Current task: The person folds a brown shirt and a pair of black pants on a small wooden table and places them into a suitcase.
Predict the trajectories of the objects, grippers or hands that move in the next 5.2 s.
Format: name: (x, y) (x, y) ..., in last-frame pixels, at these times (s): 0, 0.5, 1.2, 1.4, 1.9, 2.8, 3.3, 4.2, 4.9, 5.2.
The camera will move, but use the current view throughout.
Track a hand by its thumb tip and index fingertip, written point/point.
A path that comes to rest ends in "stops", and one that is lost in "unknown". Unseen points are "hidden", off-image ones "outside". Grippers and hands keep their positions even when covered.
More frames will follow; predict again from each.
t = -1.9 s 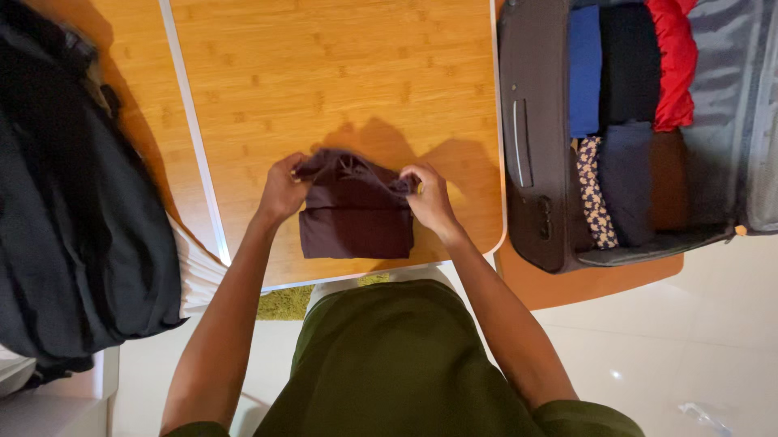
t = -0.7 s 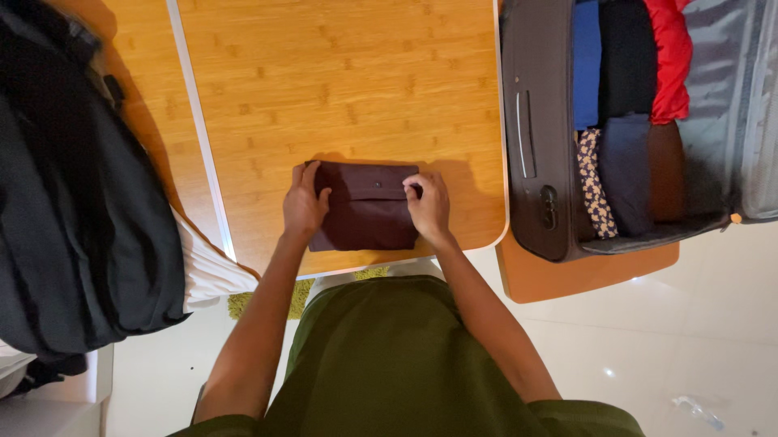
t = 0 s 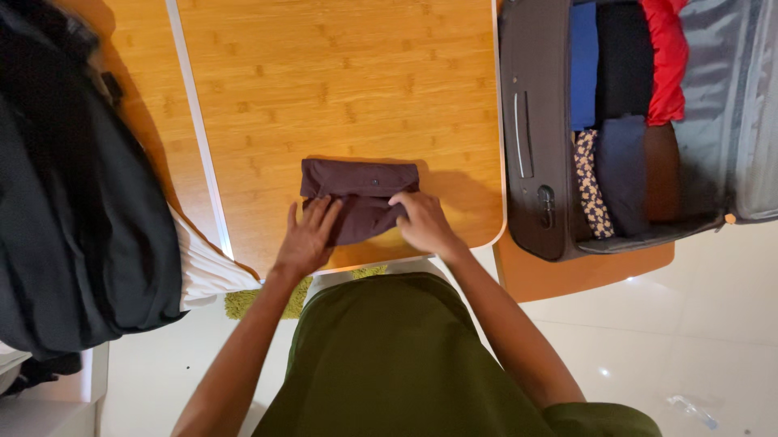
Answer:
dark brown shirt: (361, 200) (367, 174) (370, 161) (373, 155) (384, 152) (438, 175) (499, 183) (604, 176) stops
left hand: (333, 247)/(338, 198) (328, 166)/(307, 175) (359, 178)/(343, 149) (359, 173)/(341, 146) (360, 169)/(338, 144) (395, 154)/(370, 133) (431, 126)/(420, 139) (581, 139)/(566, 131) (559, 210)/(577, 137) (553, 212)/(578, 134)
right hand: (402, 216)/(393, 202) (409, 167)/(421, 167) (367, 172)/(369, 144) (367, 172)/(367, 144) (380, 170)/(391, 143) (419, 208)/(442, 192) (465, 223)/(472, 205) (561, 214)/(577, 214) (545, 216)/(568, 210) (550, 213)/(563, 209)

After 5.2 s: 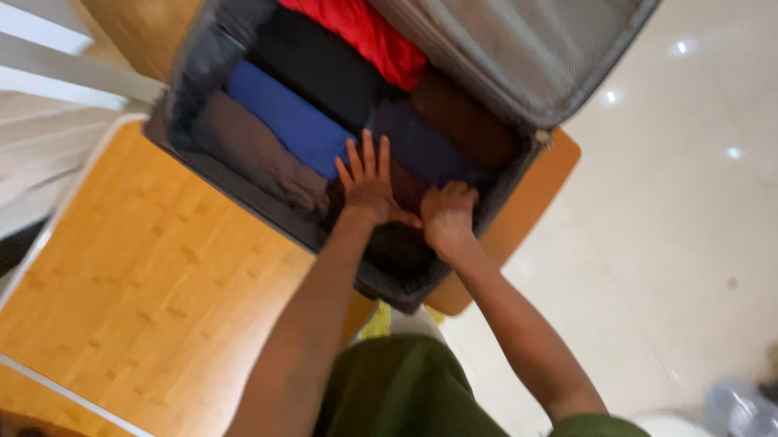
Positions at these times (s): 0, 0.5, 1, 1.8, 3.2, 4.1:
dark brown shirt: (402, 194) (401, 189) (403, 184) (340, 226) stops
left hand: (419, 227)/(377, 140) (419, 228)/(382, 138) (408, 212)/(374, 142) outside/(160, 432) outside outside
right hand: (430, 216)/(438, 201) (427, 218)/(443, 199) (426, 214)/(439, 190) (177, 348)/(144, 324) outside outside

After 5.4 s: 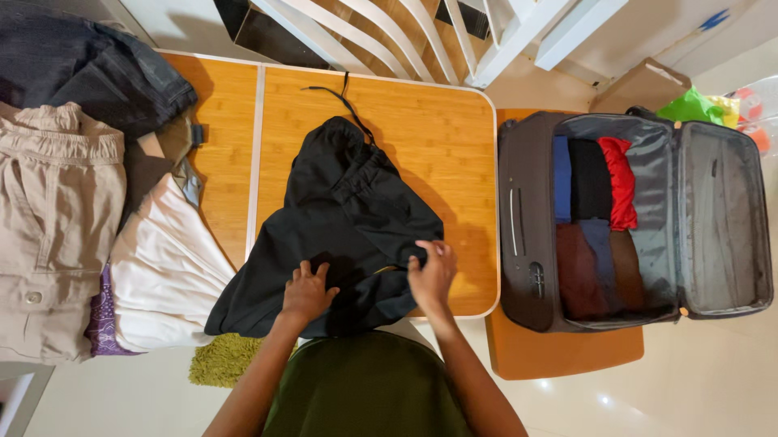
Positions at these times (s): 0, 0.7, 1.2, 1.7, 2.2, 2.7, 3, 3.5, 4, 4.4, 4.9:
black drawstring pants: (340, 237) (325, 236) (353, 231) (362, 228) (369, 236) (378, 233) (387, 222) (400, 169) (417, 165) (409, 168) (389, 185)
left hand: (337, 290)/(324, 262) (336, 312)/(326, 292) (311, 285)/(303, 275) (275, 261)/(253, 249) (261, 273)/(241, 269) (362, 246)/(347, 220) (370, 236)/(353, 196) (379, 184)/(372, 130) (407, 182)/(404, 159) (414, 304)/(401, 292) (399, 380)/(386, 366)
right hand: (414, 260)/(420, 245) (344, 231)/(330, 214) (453, 196)/(461, 177) (404, 262)/(415, 215) (419, 286)/(417, 222) (419, 285)/(418, 219) (417, 282)/(423, 216) (432, 234)/(437, 172) (448, 219)/(468, 196) (450, 218)/(477, 194) (475, 215)/(475, 194)

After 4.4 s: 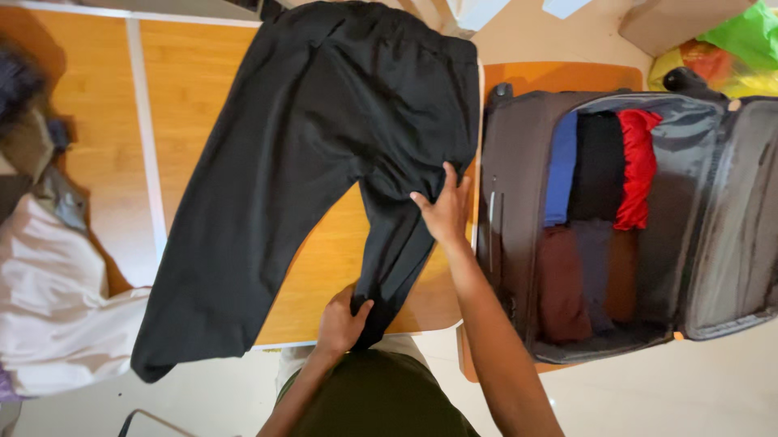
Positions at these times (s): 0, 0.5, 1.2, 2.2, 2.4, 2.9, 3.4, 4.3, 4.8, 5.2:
black drawstring pants: (343, 158) (332, 170) (323, 174) (315, 186) (315, 189) (322, 187) (335, 210) (269, 218) (269, 211) (299, 211)
left hand: (369, 301)/(355, 285) (355, 373)/(345, 350) (399, 362)/(364, 331) (327, 378)/(323, 387) (329, 385)/(321, 383) (320, 385)/(322, 375) (302, 434)/(288, 418) (124, 375)/(133, 375) (142, 387)/(145, 381) (172, 345)/(188, 320)
right hand: (414, 196)/(449, 163) (446, 190)/(448, 162) (436, 86)/(431, 76) (464, 80)/(460, 70) (476, 72)/(471, 60) (483, 73)/(477, 62) (527, 72)/(518, 66) (330, 49)/(331, 19) (263, 163)/(259, 120) (231, 264)/(222, 227)

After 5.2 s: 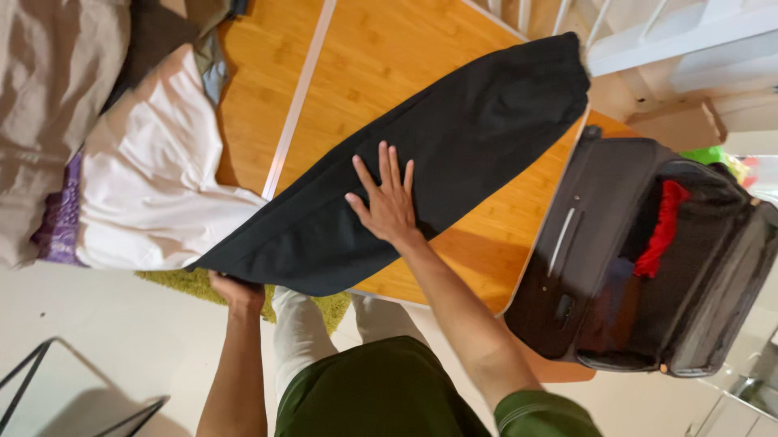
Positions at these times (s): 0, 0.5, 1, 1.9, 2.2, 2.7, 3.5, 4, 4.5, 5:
black drawstring pants: (413, 172) (408, 179) (407, 181) (371, 208) (363, 220) (348, 188) (424, 203) (454, 195) (450, 199) (428, 193)
left hand: (213, 258)/(232, 238) (218, 280)/(228, 257) (201, 247)/(221, 222) (113, 317)/(129, 308) (114, 258)/(90, 240) (36, 160)/(19, 162) (396, 164)/(359, 113) (559, 211)/(547, 163) (411, 216)/(413, 184) (368, 192)/(358, 153)
right hand: (346, 194)/(355, 156) (355, 203)/(360, 165) (358, 233)/(365, 196) (429, 185)/(443, 155) (445, 203)/(464, 179) (412, 212)/(442, 186) (424, 251)/(437, 228) (514, 217)/(520, 206) (495, 195)/(510, 180) (470, 194)/(507, 161)

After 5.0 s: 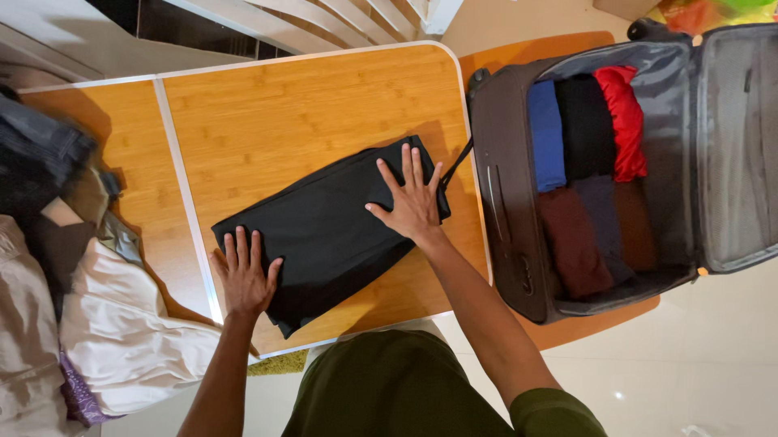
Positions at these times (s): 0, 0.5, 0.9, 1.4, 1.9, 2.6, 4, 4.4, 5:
black drawstring pants: (328, 231) (324, 228) (322, 220) (344, 211) (354, 216) (334, 236) (286, 252) (287, 252) (278, 260)
left hand: (278, 259)/(253, 233) (272, 262)/(249, 235) (269, 276)/(248, 248) (289, 323)/(294, 294) (292, 322)/(299, 302) (236, 293)/(244, 278) (340, 203)/(314, 197) (340, 205)/(320, 203) (343, 203)/(308, 201)
right hand: (368, 208)/(380, 159) (367, 201)/(377, 155) (354, 186)/(353, 134) (316, 280)/(309, 255) (378, 338)/(371, 307) (354, 344)/(340, 322) (357, 262)/(352, 246) (379, 181)/(402, 163) (403, 125)/(402, 103)

